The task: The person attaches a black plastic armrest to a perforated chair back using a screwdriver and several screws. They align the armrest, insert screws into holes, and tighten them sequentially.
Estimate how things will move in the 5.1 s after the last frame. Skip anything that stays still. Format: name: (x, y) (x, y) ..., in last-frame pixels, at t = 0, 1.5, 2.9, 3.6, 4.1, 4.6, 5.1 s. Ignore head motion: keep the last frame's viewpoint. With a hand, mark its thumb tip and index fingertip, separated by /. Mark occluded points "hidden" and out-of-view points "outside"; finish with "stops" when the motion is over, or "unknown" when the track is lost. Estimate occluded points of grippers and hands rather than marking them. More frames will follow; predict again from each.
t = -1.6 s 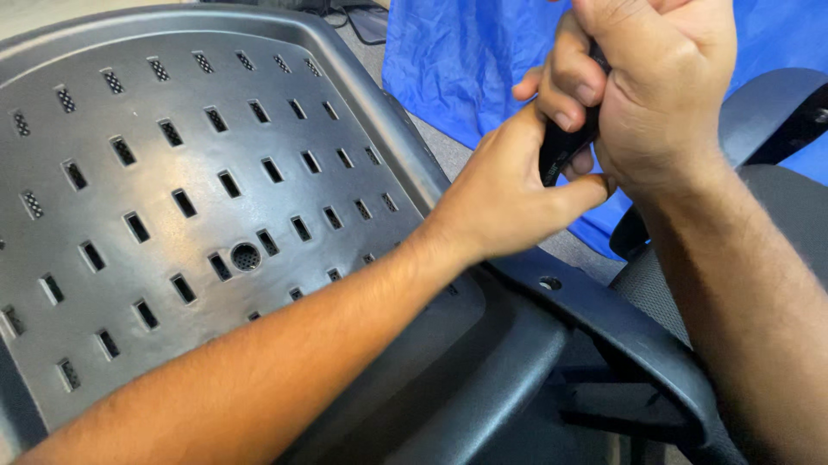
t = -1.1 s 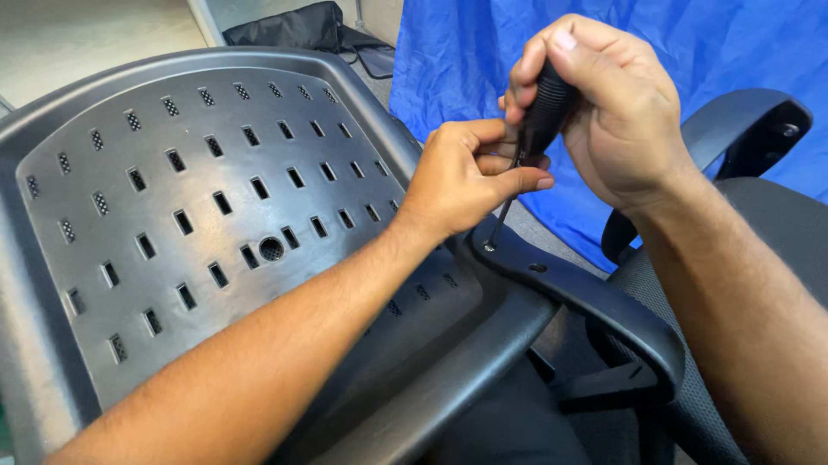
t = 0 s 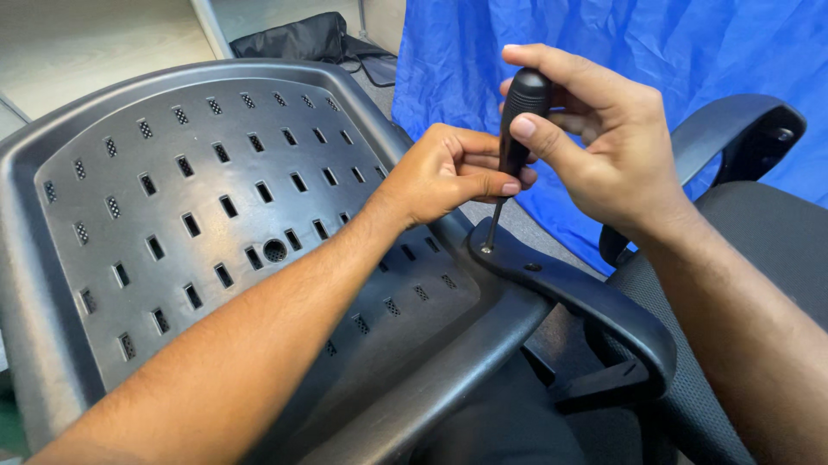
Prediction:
black-handled flathead screwdriver: (512, 155) (514, 160) (487, 153) (523, 140) (502, 141) (500, 138) (509, 138)
black plastic armrest: (605, 307) (616, 314) (616, 289) (609, 286) stops
left hand: (516, 187)/(532, 164) (479, 266)/(489, 216) (477, 259)/(483, 228) (475, 255)/(482, 225) stops
right hand: (515, 128)/(514, 57) (483, 127)/(507, 70) (496, 115)/(466, 65) (504, 90)/(520, 45) (490, 114)/(493, 46) (506, 99)/(495, 36) (482, 99)/(499, 53)

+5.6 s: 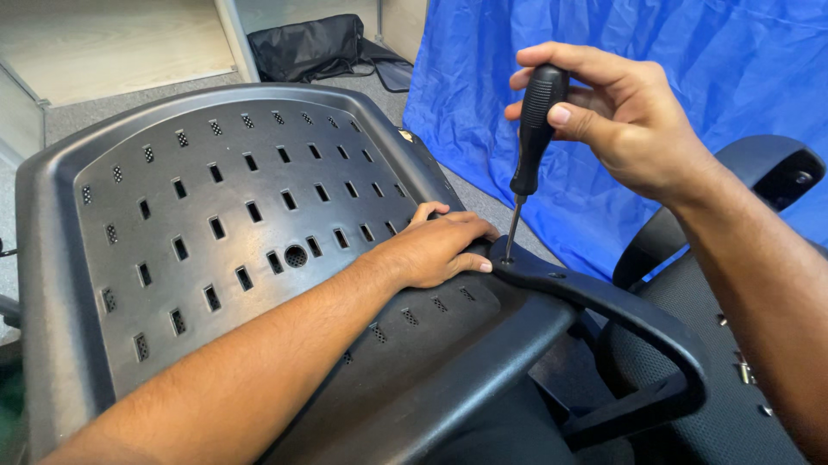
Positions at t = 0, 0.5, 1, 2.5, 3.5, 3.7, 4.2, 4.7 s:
black-handled flathead screwdriver: (529, 160) (552, 163) (537, 158) (522, 160) (531, 161) (538, 162) (530, 158) (543, 165)
right hand: (548, 118)/(528, 56) (544, 109)/(561, 74) (544, 122)/(537, 66) (529, 130)/(510, 64) (541, 145)/(529, 69) (537, 151)/(542, 80) (531, 127)/(530, 63) (541, 142)/(551, 87)

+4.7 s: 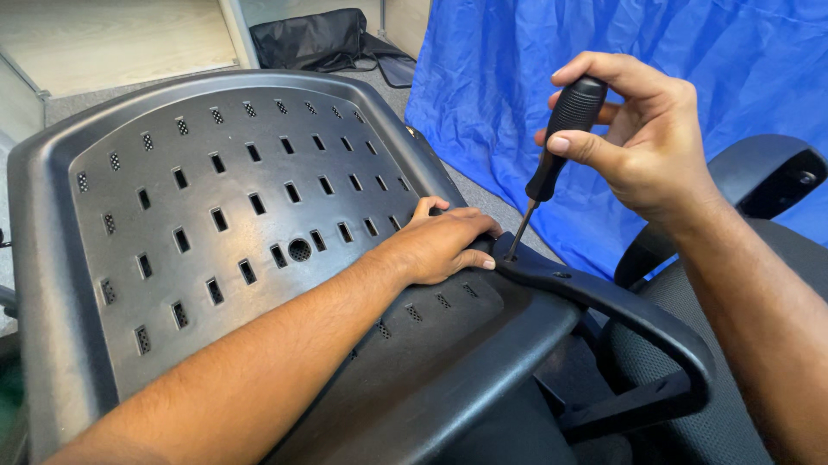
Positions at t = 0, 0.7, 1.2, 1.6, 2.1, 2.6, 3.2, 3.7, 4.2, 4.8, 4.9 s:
black-handled flathead screwdriver: (550, 165) (553, 161) (569, 160) (555, 162) (549, 184) (630, 281) (671, 248) (826, 351) outside outside outside
perforated black chair back: (288, 248) (288, 250) (290, 247) (289, 246) (292, 245) (286, 248) (292, 263) (310, 261) (331, 260) (328, 256) (324, 257)
black plastic armrest: (637, 314) (632, 308) (635, 310) (630, 310) (629, 318) (608, 336) (603, 343) (601, 348) (596, 360) (600, 358) (605, 354)
small silver screw: (510, 258) (509, 257) (511, 255) (508, 256) (511, 263) (513, 271) hidden hidden hidden hidden (534, 274)
left hand: (489, 268)/(495, 237) (489, 265)/(494, 236) (489, 264)/(493, 236) (489, 264)/(492, 236) (492, 268)/(495, 237) (527, 315)/(522, 238) (540, 330)/(534, 263) (538, 332)/(537, 277) (532, 341)/(535, 285) (534, 336)/(530, 264) (540, 332)/(518, 235)
right hand: (548, 141)/(559, 87) (569, 123)/(552, 65) (549, 113)/(563, 73) (553, 127)/(544, 64) (511, 129)/(532, 83) (600, 179)/(646, 140) (709, 193)/(749, 175) outside outside (745, 332)/(748, 318) (727, 323)/(729, 309)

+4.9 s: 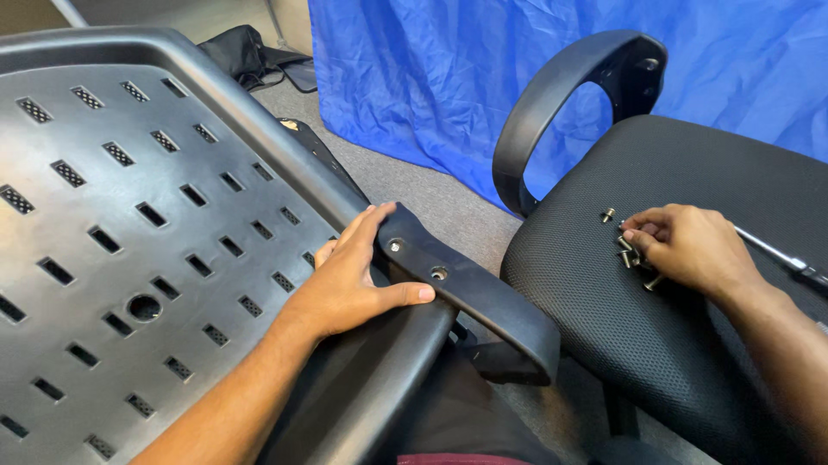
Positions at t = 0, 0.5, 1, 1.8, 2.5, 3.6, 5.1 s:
black-handled flathead screwdriver: (738, 277) (723, 275) (723, 275) (723, 275) (723, 275) (728, 280) (564, 165)
perforated black chair back: (155, 291) (154, 291) (167, 300) (168, 305) (165, 307) (164, 309) (155, 310)
black plastic armrest: (498, 305) (497, 300) (510, 292) (505, 302) (507, 309) (513, 299) (505, 295)
small silver screw: hidden (628, 226) (533, 245) (491, 260) (449, 277) hidden (447, 268)
left hand: (427, 302)/(391, 208) (427, 292)/(363, 197) (444, 288)/(380, 212) (447, 304)/(412, 248) (449, 306)/(415, 251) (451, 276)/(411, 254) (444, 307)/(444, 270)
right hand: (631, 238)/(632, 223) (634, 232)/(645, 228) (542, 248)/(535, 251) (506, 268)/(496, 258) (449, 281)/(453, 261) (708, 305)/(753, 286) (598, 122)/(652, 52)

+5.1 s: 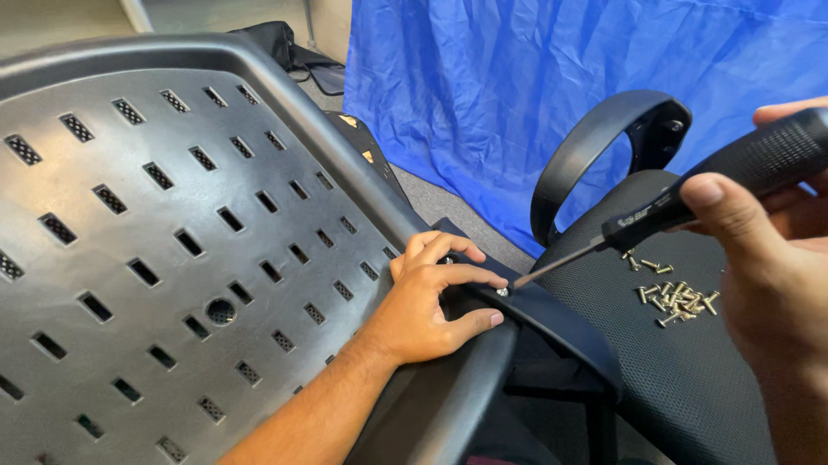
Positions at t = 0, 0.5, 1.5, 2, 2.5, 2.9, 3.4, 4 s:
black-handled flathead screwdriver: (666, 212) (636, 231) (664, 312) hidden (654, 365) (769, 424) outside outside
perforated black chair back: (217, 300) (214, 303) (194, 312) (171, 321) (173, 311) (171, 315) (172, 317) (169, 325)
small silver screw: (502, 292) (501, 293) (536, 348) (565, 397) (537, 379) (545, 390) (554, 404) (561, 413)
left hand: (496, 330)/(498, 293) (494, 329)/(497, 296) (489, 326)/(492, 293) (483, 329)/(493, 294) stops
right hand: (693, 177)/(748, 123) (631, 208)/(724, 151) (607, 235)/(605, 134) (582, 210)/(551, 120) (534, 166)/(530, 93) (628, 254)/(665, 151) (598, 266)/(626, 172) (694, 333)/(710, 302)

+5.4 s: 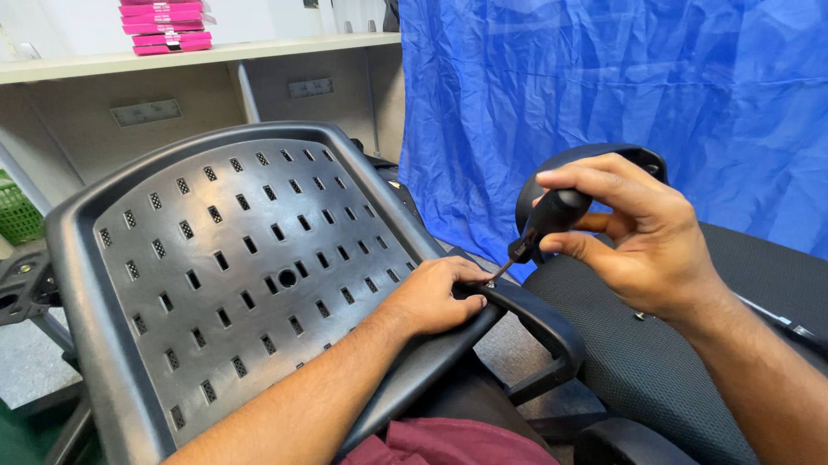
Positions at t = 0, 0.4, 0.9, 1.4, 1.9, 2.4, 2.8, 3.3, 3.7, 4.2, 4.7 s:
black-handled flathead screwdriver: (532, 236) (533, 241) (531, 225) (530, 233) (530, 233) (531, 225) (548, 223) (573, 206) (539, 235) (554, 228) (556, 224)
right hand: (552, 241)/(544, 178) (567, 242)/(535, 195) (553, 219)/(536, 167) (551, 229)/(533, 188) (555, 227)/(538, 183) (538, 211)/(550, 153) (557, 197)/(582, 143) (597, 186)/(621, 132) (551, 232)/(574, 181) (566, 220)/(590, 164) (567, 214)/(598, 157)

